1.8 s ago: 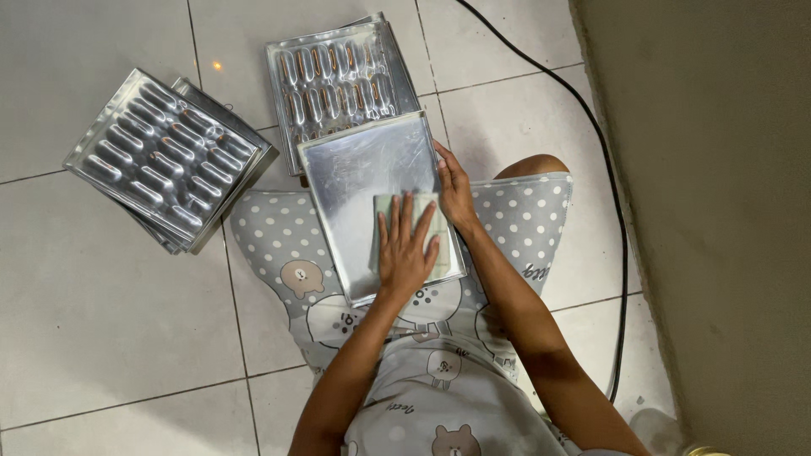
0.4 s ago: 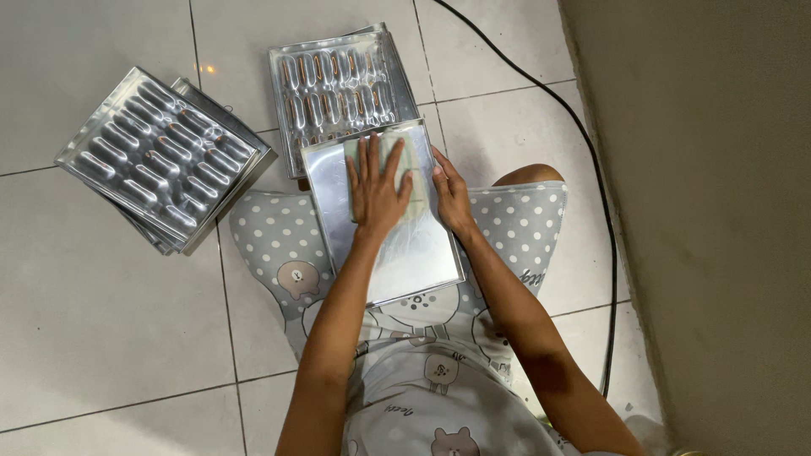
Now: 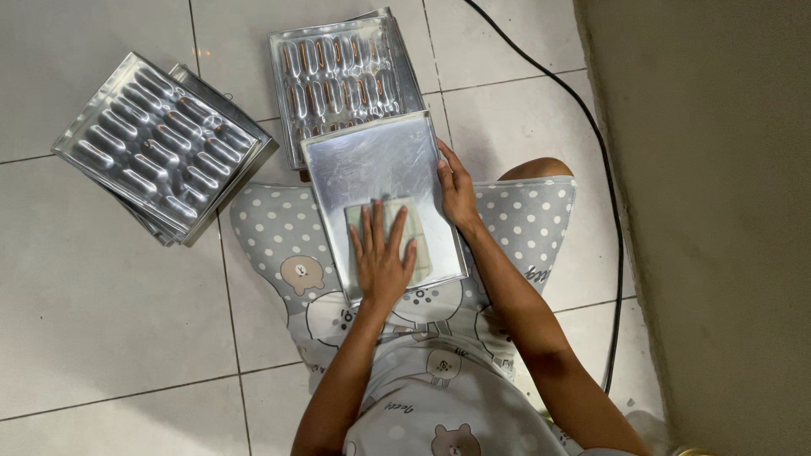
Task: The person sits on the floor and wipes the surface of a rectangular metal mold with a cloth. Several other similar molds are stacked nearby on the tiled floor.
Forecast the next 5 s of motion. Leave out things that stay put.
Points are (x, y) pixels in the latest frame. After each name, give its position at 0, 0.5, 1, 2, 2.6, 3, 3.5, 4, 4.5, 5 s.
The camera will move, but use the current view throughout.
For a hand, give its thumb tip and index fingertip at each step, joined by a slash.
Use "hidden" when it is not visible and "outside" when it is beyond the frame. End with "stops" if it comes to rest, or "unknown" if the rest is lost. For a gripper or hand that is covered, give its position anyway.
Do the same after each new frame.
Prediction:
pale green folded cloth: (388, 243) (360, 178) (374, 250) (418, 220) (405, 218) (403, 216) (401, 234) (367, 172) (374, 249) (360, 185)
left hand: (413, 240)/(405, 207) (373, 167)/(358, 136) (400, 248)/(388, 218) (445, 218)/(440, 184) (432, 219)/(426, 185) (430, 212)/(427, 181) (427, 233)/(421, 202) (386, 167)/(377, 137) (397, 250)/(385, 219) (375, 178)/(358, 149)

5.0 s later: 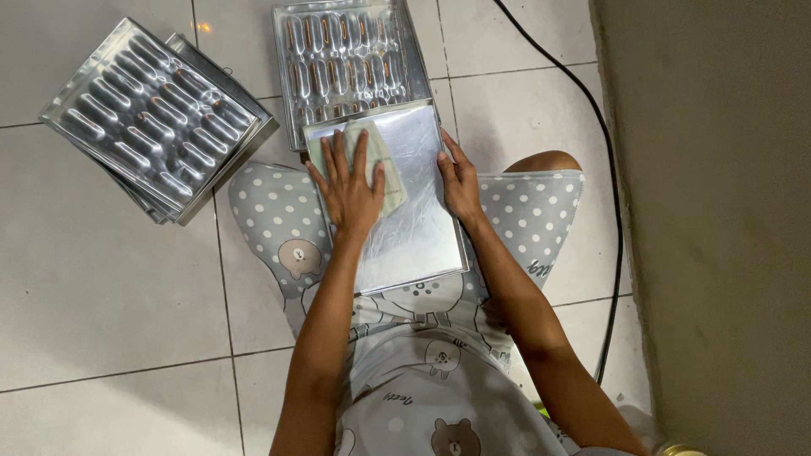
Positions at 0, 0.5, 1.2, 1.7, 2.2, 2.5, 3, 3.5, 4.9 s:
pale green folded cloth: (364, 170) (386, 217) (426, 239) (406, 152) (413, 236) (393, 158) (402, 244) (366, 176) (373, 239)
left hand: (380, 164)/(364, 132) (415, 213)/(403, 179) (453, 243)/(450, 208) (432, 146)/(426, 113) (440, 237)/(439, 203) (417, 153)/(411, 120) (429, 246)/(424, 212) (388, 172)/(375, 139) (397, 239)/(385, 207)

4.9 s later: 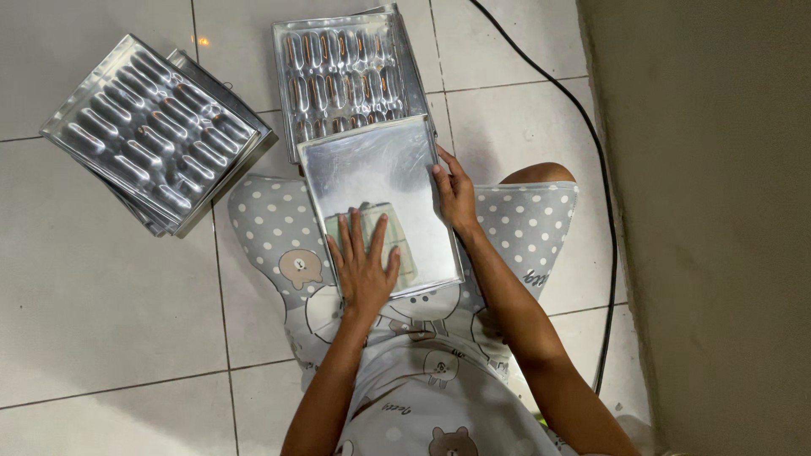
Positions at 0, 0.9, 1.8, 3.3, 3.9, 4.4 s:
flat rectangular metal tray: (381, 210) (384, 211) (397, 220) stops
pale green folded cloth: (373, 247) (382, 258) (387, 235) (369, 198) (369, 203) (378, 259)
left hand: (397, 247)/(384, 215) (410, 258)/(403, 226) (328, 179)/(319, 156) (328, 181)/(328, 158) (324, 180)/(324, 157) (326, 180)/(322, 159)
right hand: (440, 166)/(440, 143) (441, 166)/(440, 144) (369, 226)/(372, 198) (331, 162)/(342, 153) (331, 168)/(345, 159) (342, 232)/(357, 225)

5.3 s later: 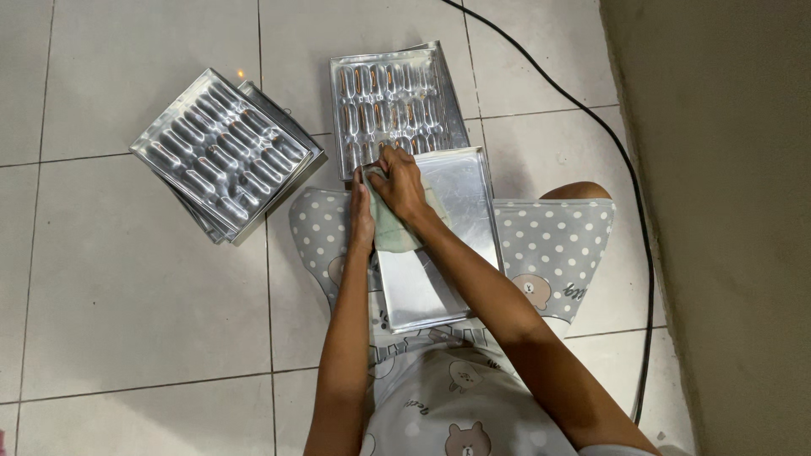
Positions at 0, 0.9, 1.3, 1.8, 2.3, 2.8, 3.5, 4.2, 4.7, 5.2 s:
flat rectangular metal tray: (431, 238) (441, 254) (441, 254) (436, 258) (432, 268) (449, 242) (452, 231) (451, 232) (452, 233) (433, 224)
pale green folded cloth: (403, 213) (431, 222) (434, 220) (421, 224) (407, 224) (403, 231) (405, 221) (455, 211) (492, 200) (404, 220)
left hand: (361, 184)/(358, 166) (386, 201)/(373, 183) (357, 203)/(361, 200) (336, 233)/(341, 229) (273, 281)/(340, 245) (361, 213)/(350, 190) (357, 205)/(355, 184) (378, 224)/(354, 192) (380, 223)/(356, 191) (347, 188)/(341, 166)
right hand: (371, 178)/(386, 171) (414, 183)/(425, 181) (421, 180)/(428, 181) (403, 180)/(411, 181) (382, 178)/(387, 169) (362, 202)/(374, 190) (371, 206)/(372, 184) (420, 187)/(430, 164) (458, 176)/(473, 154) (377, 199)/(383, 156)

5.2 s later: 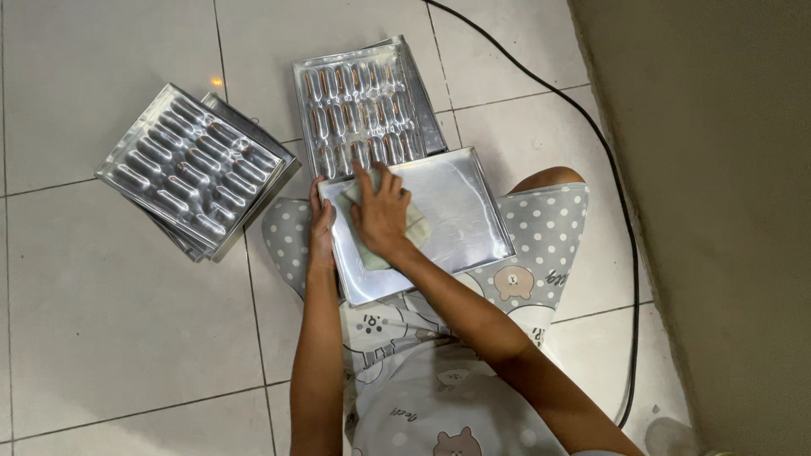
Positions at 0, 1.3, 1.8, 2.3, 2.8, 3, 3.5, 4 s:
pale green folded cloth: (384, 225) (432, 206) (432, 214) (377, 238) (482, 216) (426, 230) (458, 230) (414, 222)
right hand: (354, 207)/(355, 163) (416, 193)/(417, 167) (420, 206)/(410, 182) (354, 231)/(343, 203) (462, 207)/(469, 176) (405, 222)/(403, 191) (437, 228)/(435, 193) (388, 215)/(382, 185)

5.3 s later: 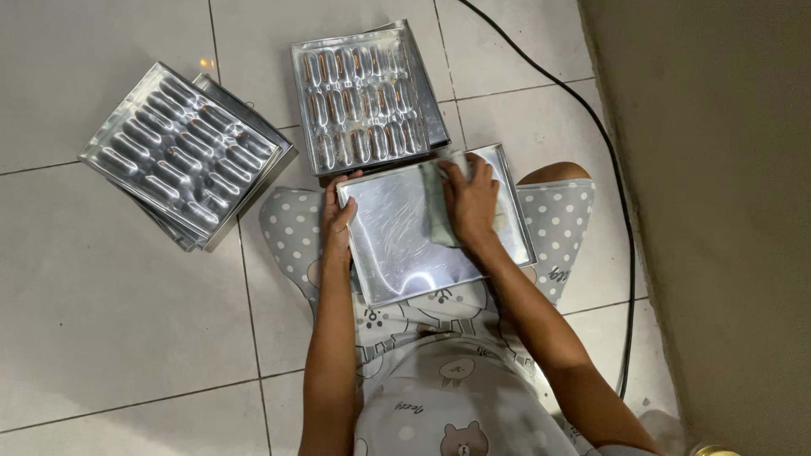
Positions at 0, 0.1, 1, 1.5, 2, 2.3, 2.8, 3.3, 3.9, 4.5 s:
pale green folded cloth: (461, 203) (484, 196) (487, 201) (387, 248) (493, 225) (406, 246) (478, 204) (383, 223) (388, 235) (448, 203)
left hand: (352, 196)/(343, 176) (352, 196)/(344, 177) (347, 195)/(341, 174) (343, 191)/(343, 175) (344, 190)/(342, 172) (345, 191)/(342, 174) (348, 191)/(345, 176) (330, 193)/(339, 173) (338, 196)/(350, 188) (361, 242)/(333, 225)
right hand: (446, 183)/(441, 166) (470, 177)/(467, 159) (476, 183)/(472, 165) (361, 238)/(344, 211) (474, 212)/(480, 182) (381, 236)/(379, 200) (457, 189)/(468, 152) (359, 210)/(356, 178) (364, 222)/(359, 196) (425, 186)/(433, 159)

